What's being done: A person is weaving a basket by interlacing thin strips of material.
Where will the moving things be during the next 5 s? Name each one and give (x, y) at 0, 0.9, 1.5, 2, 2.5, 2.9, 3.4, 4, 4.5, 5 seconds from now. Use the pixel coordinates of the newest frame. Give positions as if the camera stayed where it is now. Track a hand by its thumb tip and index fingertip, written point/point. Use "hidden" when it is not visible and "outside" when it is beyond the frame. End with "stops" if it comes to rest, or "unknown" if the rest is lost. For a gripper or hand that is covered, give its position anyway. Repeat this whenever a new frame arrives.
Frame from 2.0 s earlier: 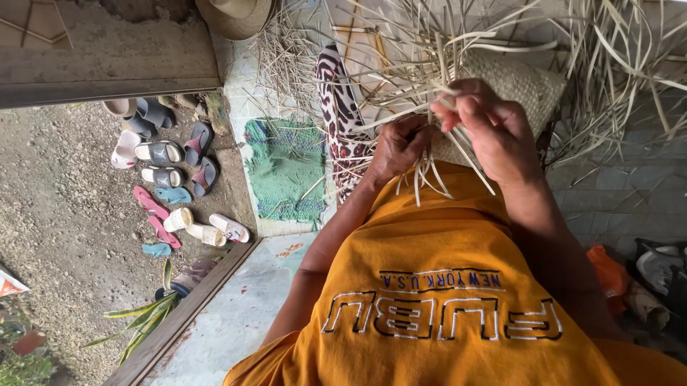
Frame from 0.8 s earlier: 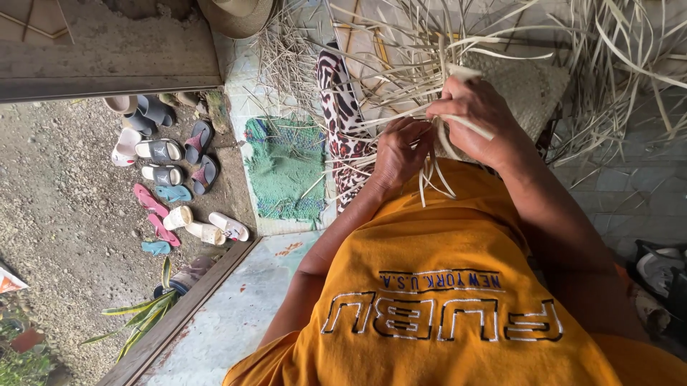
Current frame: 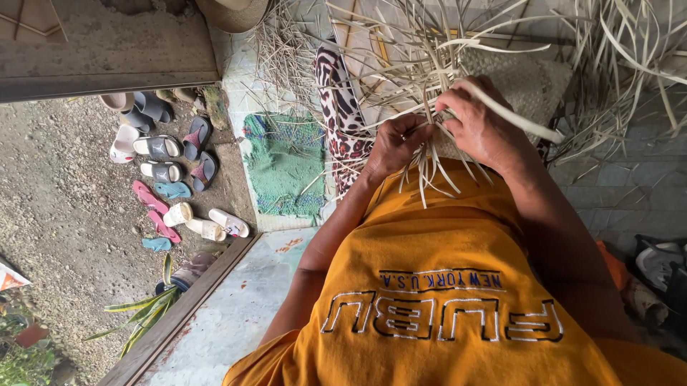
left hand: (431, 131)/(433, 136) (431, 134)/(435, 131) (432, 130)/(434, 131) (430, 129)/(427, 125) (422, 127)/(416, 110) (430, 124)/(433, 122) (431, 125)/(434, 124) (430, 127)/(431, 127) (430, 125)/(430, 128) (429, 126)/(431, 120)
right hand: (446, 124)/(443, 110) (446, 107)/(448, 115) (444, 118)/(445, 117) (439, 118)/(443, 114) (436, 112)/(441, 110) (438, 109)/(441, 108) (435, 113)/(443, 108) (448, 98)/(464, 107) (439, 120)/(446, 116) (441, 117)/(442, 112)

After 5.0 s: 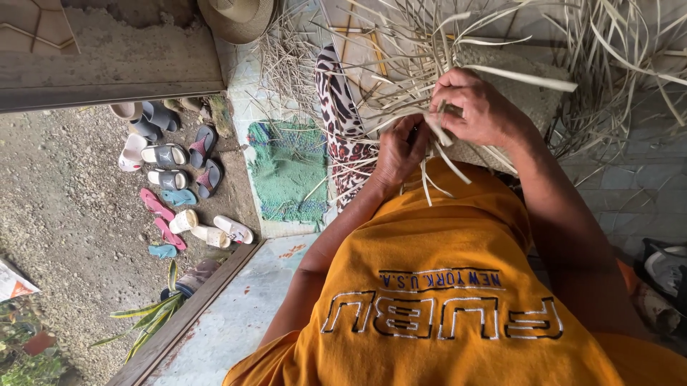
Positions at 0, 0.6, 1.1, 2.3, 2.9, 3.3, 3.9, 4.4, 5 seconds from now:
left hand: (426, 127)/(428, 121) (423, 106)/(428, 132) (424, 121)/(425, 130) (425, 130)/(419, 142) (425, 131)/(422, 142) (424, 132)/(427, 141) (429, 126)/(426, 135) (429, 124)/(427, 135) (420, 128)/(424, 135)
right hand: (438, 118)/(439, 114) (441, 126)/(441, 110) (444, 118)/(438, 109) (432, 116)/(432, 111) (452, 129)/(438, 114) (437, 117)/(443, 114) (443, 120)/(446, 118) (436, 119)/(438, 118) (428, 118)/(433, 116)

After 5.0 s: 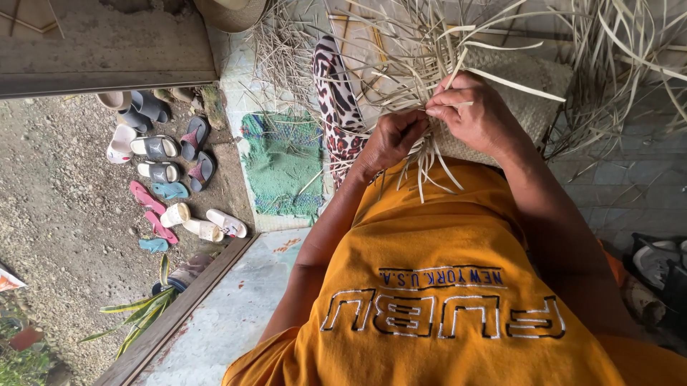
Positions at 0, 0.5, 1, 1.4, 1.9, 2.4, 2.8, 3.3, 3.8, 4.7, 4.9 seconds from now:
left hand: (423, 124)/(427, 131) (429, 121)/(432, 127) (427, 119)/(431, 127) (431, 119)/(433, 127) (429, 118)/(431, 128) (433, 118)/(432, 123) (438, 117)/(434, 117) (429, 117)/(426, 113) (417, 100)/(422, 118) (424, 116)/(430, 120) (424, 117)/(429, 121)
right hand: (431, 113)/(436, 111) (440, 123)/(440, 124) (447, 129)/(438, 129) (454, 120)/(446, 115) (435, 113)/(436, 106) (448, 125)/(439, 132) (437, 100)/(433, 95) (431, 131)/(429, 130) (448, 121)/(442, 113) (446, 119)/(433, 112) (435, 112)/(427, 110)

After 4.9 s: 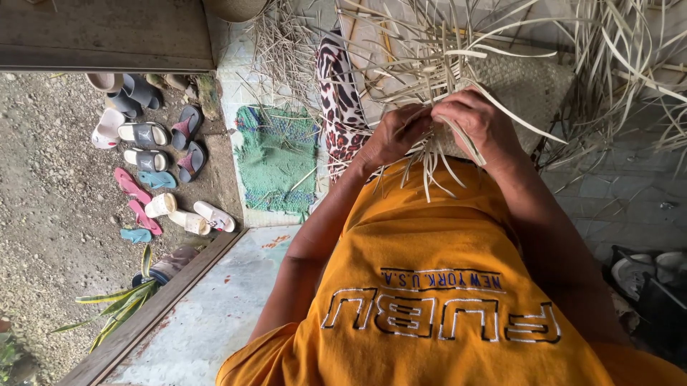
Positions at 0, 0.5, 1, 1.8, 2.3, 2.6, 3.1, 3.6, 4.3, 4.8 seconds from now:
right hand: (441, 117)/(433, 114) (456, 109)/(452, 111) (442, 107)/(445, 103) (436, 111)/(453, 113) (440, 111)/(441, 107) (437, 119)/(435, 104) (431, 118)/(436, 111) (438, 129)/(438, 125) (463, 120)/(451, 107) (440, 114)/(441, 114)

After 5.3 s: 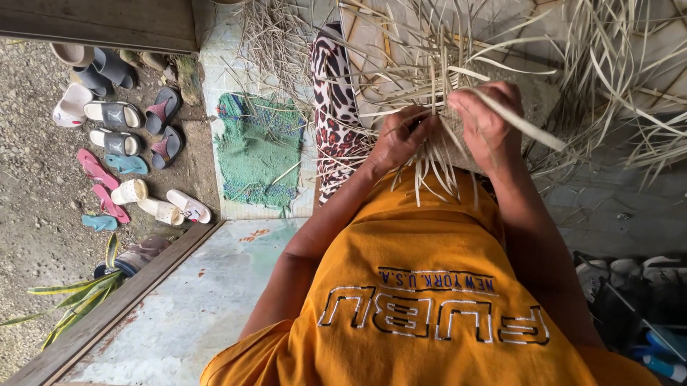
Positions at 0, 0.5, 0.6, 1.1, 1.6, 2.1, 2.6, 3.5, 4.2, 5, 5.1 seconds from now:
right hand: (457, 95)/(452, 92) (450, 117)/(446, 111) (449, 117)/(442, 112) (432, 129)/(423, 132) (451, 129)/(448, 118) (453, 126)/(438, 113) (455, 122)/(442, 118) (434, 113)/(437, 108) (441, 128)/(436, 130) (449, 110)/(440, 114) (444, 106)/(444, 106)

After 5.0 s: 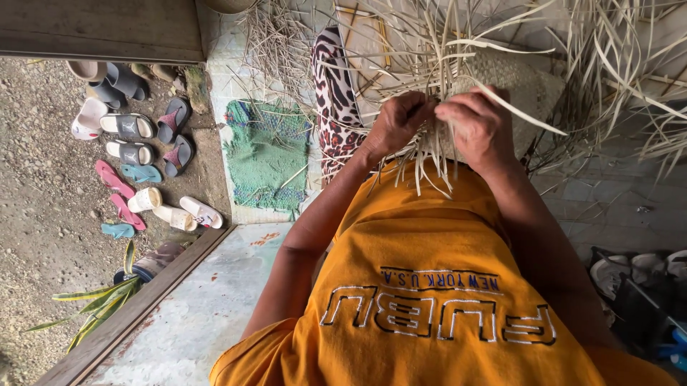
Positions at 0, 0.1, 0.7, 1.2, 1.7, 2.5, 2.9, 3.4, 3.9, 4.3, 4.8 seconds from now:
partly woven straw basket: (502, 92) (502, 95) (502, 93) (495, 91) (495, 106) (495, 118) (500, 107) (489, 108) (489, 88) (490, 92) (489, 96)
left hand: (434, 108)/(433, 116) (436, 109)/(433, 118) (429, 112)/(430, 115) (432, 111)/(429, 115) (440, 120)/(436, 119) (442, 117)/(440, 119) (427, 112)/(425, 124) (415, 120)/(420, 121) (411, 109)/(414, 111) (414, 116)/(414, 122) (410, 124)/(406, 128)
right hand: (442, 104)/(434, 108) (437, 100)/(438, 100) (436, 105)/(440, 92) (455, 112)/(445, 111) (447, 101)/(452, 108) (458, 101)/(461, 110) (406, 144)/(413, 141) (391, 148)/(386, 144) (452, 109)/(437, 95) (435, 99)/(437, 92) (421, 105)/(442, 112)

